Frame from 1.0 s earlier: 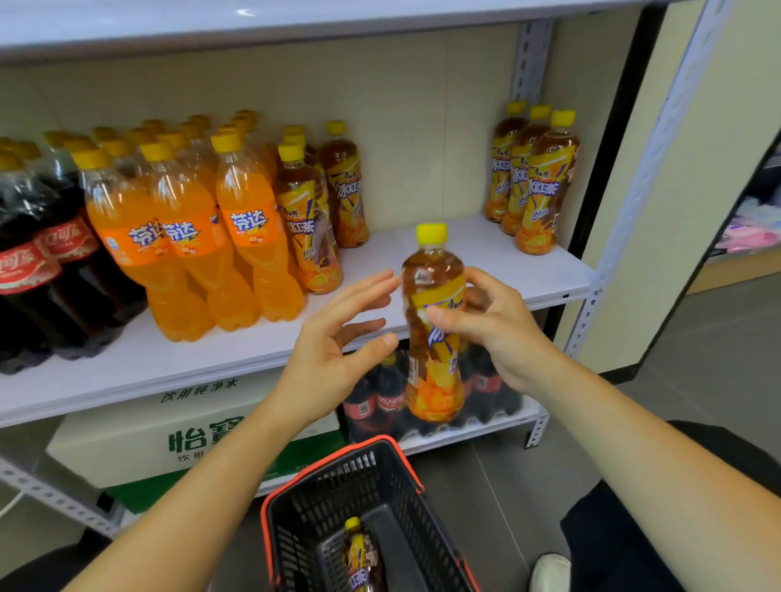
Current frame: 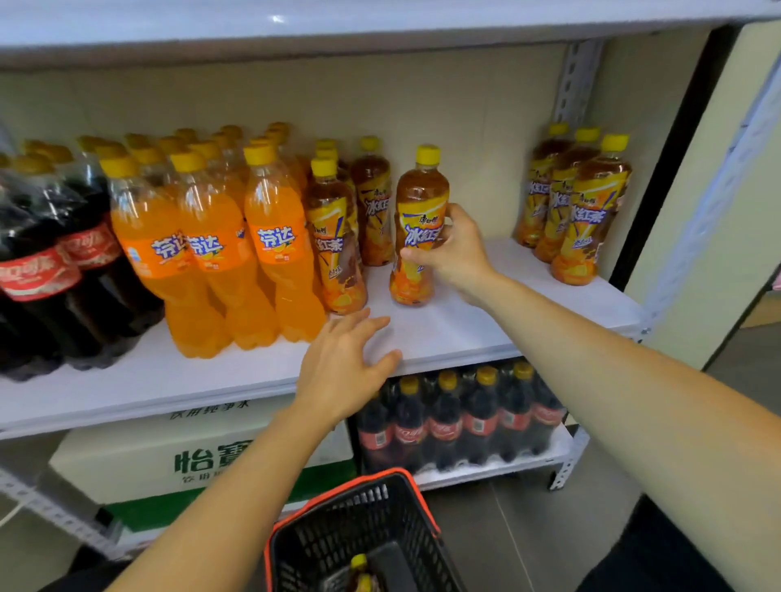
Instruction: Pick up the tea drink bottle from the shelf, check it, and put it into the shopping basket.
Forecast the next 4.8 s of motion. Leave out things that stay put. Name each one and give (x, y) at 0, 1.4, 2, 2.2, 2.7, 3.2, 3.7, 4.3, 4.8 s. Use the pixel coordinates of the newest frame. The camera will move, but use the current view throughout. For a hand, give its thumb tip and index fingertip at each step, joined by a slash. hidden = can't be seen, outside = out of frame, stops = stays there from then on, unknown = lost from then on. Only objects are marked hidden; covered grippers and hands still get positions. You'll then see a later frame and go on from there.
iced tea bottle with yellow cap: (419, 228) (387, 206) stops
iced tea bottle with yellow cap: (592, 212) (614, 210) (626, 249) (615, 274) (606, 304) (621, 284) (452, 234) (446, 201) (431, 184)
iced tea bottle with yellow cap: (565, 197) (572, 193) (506, 250) (468, 281) (430, 303) (405, 288) (345, 262) (405, 224) (413, 258)
left hand: (396, 350)/(388, 315) (571, 236)/(559, 212) (497, 276)/(484, 260) (452, 293)/(487, 294) (439, 343)/(419, 295) (420, 328)/(389, 279) (368, 286)/(323, 260) (400, 258)/(376, 237) (375, 266)/(380, 256)
right hand: (403, 260)/(428, 225) (581, 242)/(596, 229) (592, 261)/(572, 257) (584, 292)/(548, 294) (535, 354)/(544, 307) (525, 331)/(543, 281) (424, 284)/(433, 250) (416, 242)/(428, 220) (431, 241)/(427, 214)

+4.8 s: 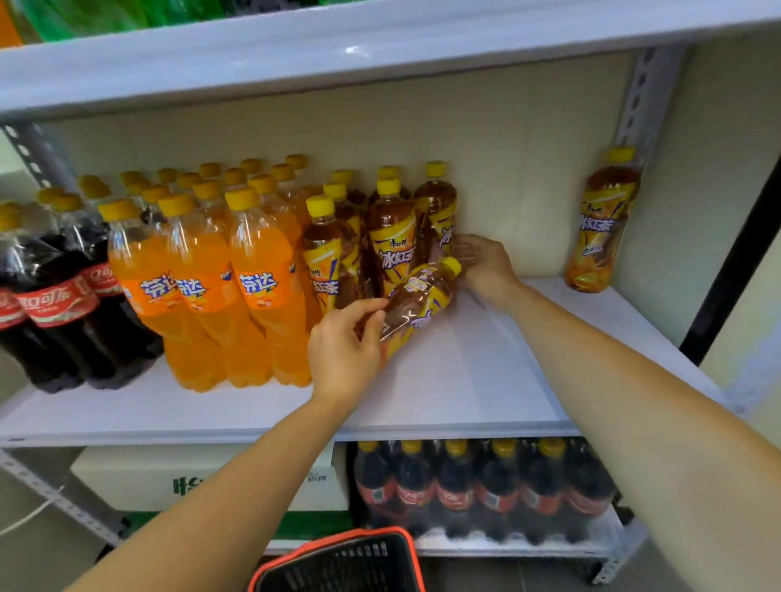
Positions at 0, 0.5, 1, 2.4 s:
iced tea bottle with yellow cap: (412, 308) (417, 325) (414, 286) (402, 290)
iced tea bottle with yellow cap: (602, 221) (602, 221) (619, 220) (465, 268)
left hand: (374, 311)/(382, 299) (408, 345)/(383, 327) (411, 311)/(385, 298) (410, 245)/(408, 194)
right hand: (455, 278)/(455, 247) (546, 259)/(617, 231) (586, 249)/(612, 244) (461, 317)/(474, 265)

